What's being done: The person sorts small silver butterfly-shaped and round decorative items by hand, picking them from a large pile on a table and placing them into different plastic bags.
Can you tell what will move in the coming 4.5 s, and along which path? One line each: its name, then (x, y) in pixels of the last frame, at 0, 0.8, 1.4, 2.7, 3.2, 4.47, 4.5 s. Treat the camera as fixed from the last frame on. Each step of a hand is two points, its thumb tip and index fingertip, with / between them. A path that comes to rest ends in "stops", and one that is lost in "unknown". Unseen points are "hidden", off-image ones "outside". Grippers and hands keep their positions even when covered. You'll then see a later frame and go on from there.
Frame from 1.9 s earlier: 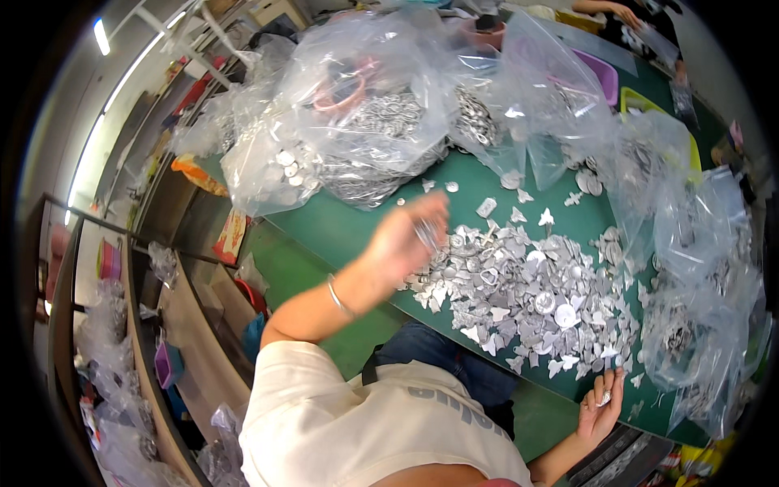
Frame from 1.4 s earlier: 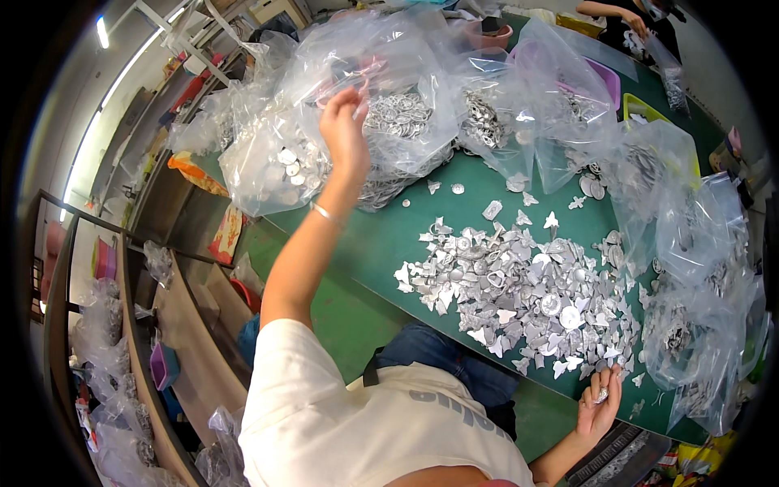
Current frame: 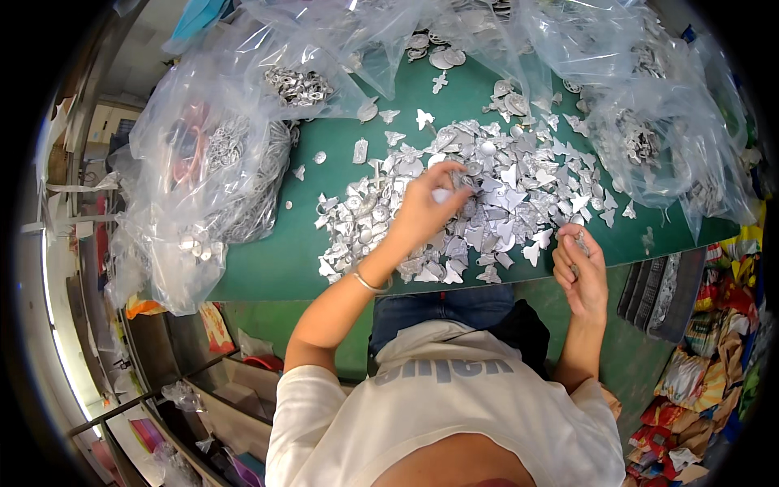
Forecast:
handful of mixed silver charms: (581, 247) (519, 247) outside (504, 249) (491, 254) (437, 194) (440, 194)
small round silver disc: (442, 195) (425, 252) hidden hidden hidden hidden hidden
large round silver medallion: (461, 181) (453, 241) hidden hidden hidden hidden hidden
left hand: (467, 194)/(463, 171) (455, 265)/(466, 229) (402, 241)/(412, 222) (164, 251)/(153, 247) (355, 259)/(341, 242) (349, 279)/(331, 256) (348, 281)/(334, 258)
right hand: (567, 237)/(561, 233) (492, 245)/(484, 242) outside (479, 256)/(473, 250) (467, 259)/(462, 252) (424, 156)/(409, 167) (434, 155)/(415, 166)

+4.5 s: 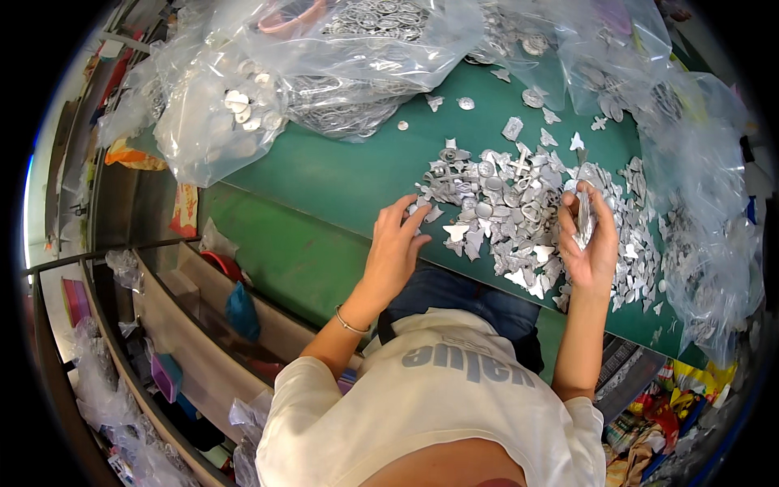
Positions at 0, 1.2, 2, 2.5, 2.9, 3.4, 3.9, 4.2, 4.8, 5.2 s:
handful of mixed silver charms: (584, 222) (619, 285) (644, 314) (618, 301) (610, 288) (698, 303) (727, 322) (726, 320) hidden hidden
left hand: (422, 238)/(428, 209) (518, 212)/(533, 199) (515, 186)/(530, 182) (565, 230)/(576, 227) (602, 262)/(603, 257) (587, 268)/(602, 260) (539, 246)/(549, 240) (534, 246)/(545, 239) (544, 279)/(568, 261) (546, 265)/(567, 242)
right hand: (598, 189)/(579, 185) (606, 276)/(615, 260) (645, 293)/(640, 282) (634, 280)/(622, 264) (600, 280)/(600, 271) (695, 288)/(705, 286) (741, 309)/(739, 306) (737, 311)/(734, 310) (714, 327)/(723, 327) (610, 275)/(623, 264)

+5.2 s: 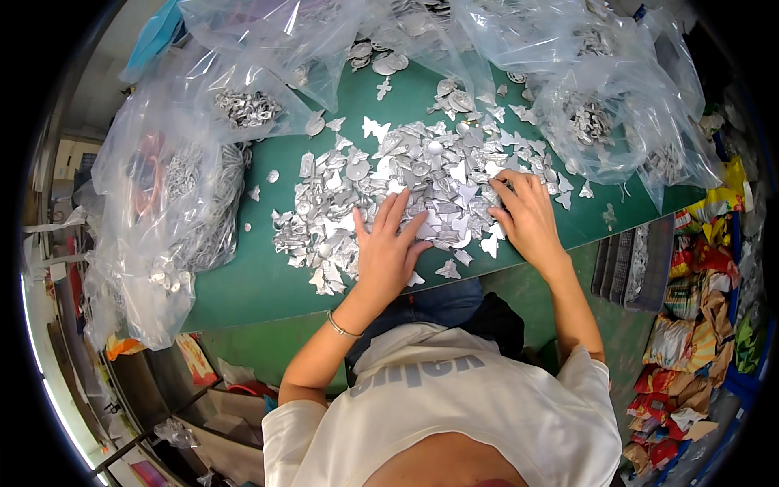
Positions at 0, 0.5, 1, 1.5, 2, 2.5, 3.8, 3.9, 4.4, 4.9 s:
bunch of small silver charms: hidden hidden hidden (351, 281) (346, 269) (319, 294) (315, 312) (317, 315) (318, 316) (277, 254)
handful of silver cross charms: hidden hidden hidden hidden hidden hidden hidden hidden (318, 198) (364, 215)
left hand: (425, 246)/(425, 214) (426, 269)/(428, 237) (407, 237)/(402, 211) (345, 261)/(356, 249) (328, 256)/(338, 240) (312, 275)/(321, 258) (298, 286)/(311, 297) (298, 287)/(312, 297) (299, 288)/(312, 296) (283, 237)/(280, 232)
right hand: (497, 206)/(498, 187) (447, 205)/(451, 179) (439, 221)/(434, 212) (364, 204)/(351, 194) (351, 270)/(348, 263) (318, 220)/(320, 214) (306, 246)/(290, 238) (315, 250)/(306, 241) (318, 213)/(314, 203) (353, 208)/(351, 200)

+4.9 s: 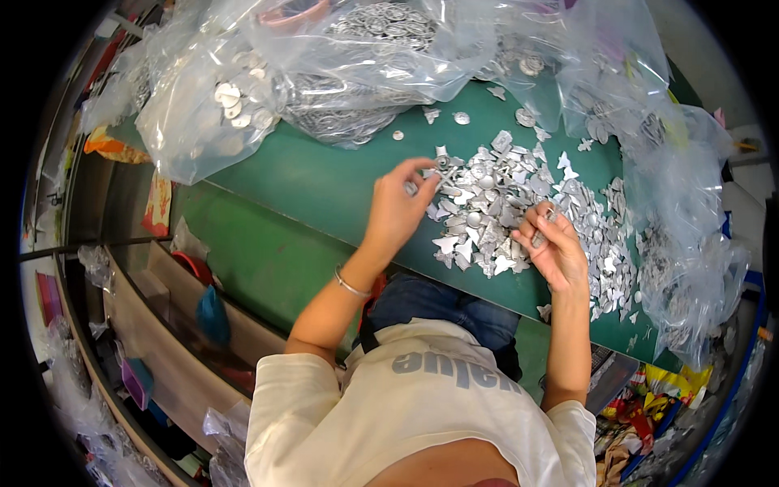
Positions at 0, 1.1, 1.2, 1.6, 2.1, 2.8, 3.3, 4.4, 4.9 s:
bunch of small silver charms: (413, 186) hidden hidden (415, 187) (467, 216) (520, 281) (509, 258) (520, 284) (517, 292)
handful of silver cross charms: (542, 231) (572, 217) (617, 245) (741, 306) (706, 302) (575, 284) (582, 275) (611, 330) (598, 319)
left hand: (438, 179)/(432, 169) (445, 188)/(452, 192) (439, 189)/(444, 191) (435, 185)/(440, 180) (502, 221)/(508, 220) (544, 260)/(550, 274) (539, 255)/(545, 252) (532, 267)/(537, 251) (534, 273)/(546, 273)
right hand: (539, 219)/(539, 211) (555, 210)/(557, 207) (607, 230)/(610, 230) (741, 296)/(743, 299) (692, 285)/(696, 275) (554, 273)/(554, 268) (571, 261)/(566, 260) (631, 316)/(622, 300) (590, 305)/(597, 298)

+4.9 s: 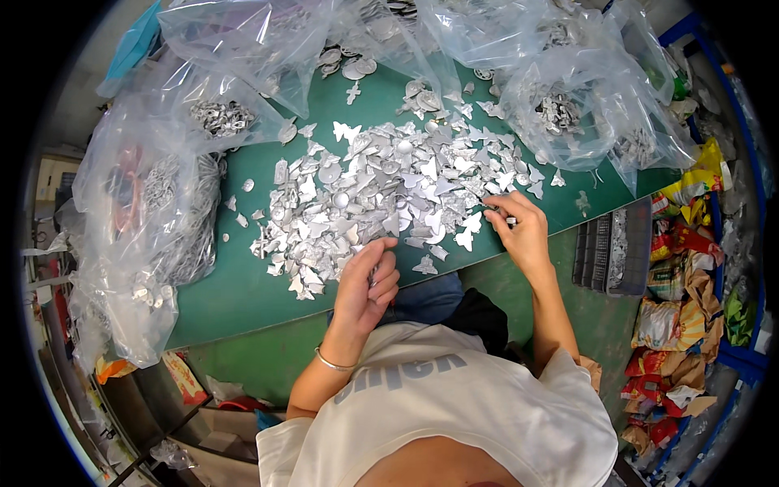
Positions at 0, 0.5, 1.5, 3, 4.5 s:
bunch of small silver charms: (371, 278) (401, 266) (406, 262) (147, 213) hidden
handful of silver cross charms: (510, 220) (546, 227) (587, 166) hidden hidden
left hand: (372, 251)/(392, 237) (386, 248)/(400, 229) (389, 243)/(405, 225) (132, 216)/(128, 202) (355, 259)/(336, 223)
right hand: (489, 214)/(490, 203) (550, 201)/(530, 192) (605, 150)/(583, 137) (506, 193)/(499, 185) (398, 239)/(377, 214)

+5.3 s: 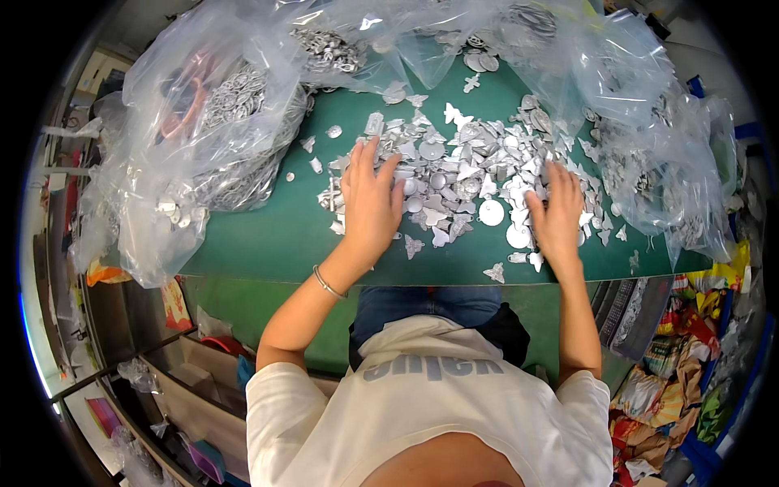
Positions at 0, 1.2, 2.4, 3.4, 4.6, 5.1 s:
stack of round silver medallions: hidden hidden (542, 198) (506, 139) (501, 177) (529, 197)
left hand: (399, 184)/(397, 158) (479, 225)/(487, 208) (481, 192)/(476, 153) (424, 165)/(439, 151) (480, 173)/(480, 179) (441, 180)/(438, 155)
right hand: (529, 194)/(549, 166) (546, 213)/(550, 214) (547, 189)/(540, 187) (490, 140)/(493, 127) (505, 161)/(491, 158) (527, 177)/(515, 171)

